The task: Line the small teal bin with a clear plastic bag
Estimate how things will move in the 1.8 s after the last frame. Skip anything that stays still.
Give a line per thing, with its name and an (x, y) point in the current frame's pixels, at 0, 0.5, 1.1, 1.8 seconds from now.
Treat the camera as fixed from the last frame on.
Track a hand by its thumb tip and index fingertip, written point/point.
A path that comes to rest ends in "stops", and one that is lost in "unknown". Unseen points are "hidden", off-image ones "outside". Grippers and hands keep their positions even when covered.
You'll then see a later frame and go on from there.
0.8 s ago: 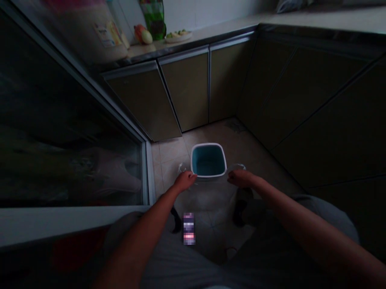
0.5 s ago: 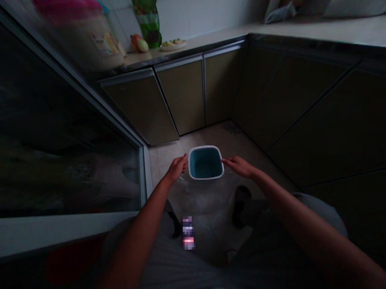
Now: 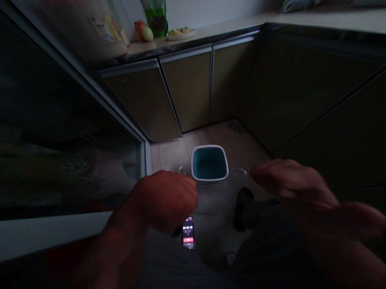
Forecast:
right hand: (358, 192)/(296, 190) (269, 138)/(255, 164) (231, 129)/(229, 147) (219, 182)/(217, 178)

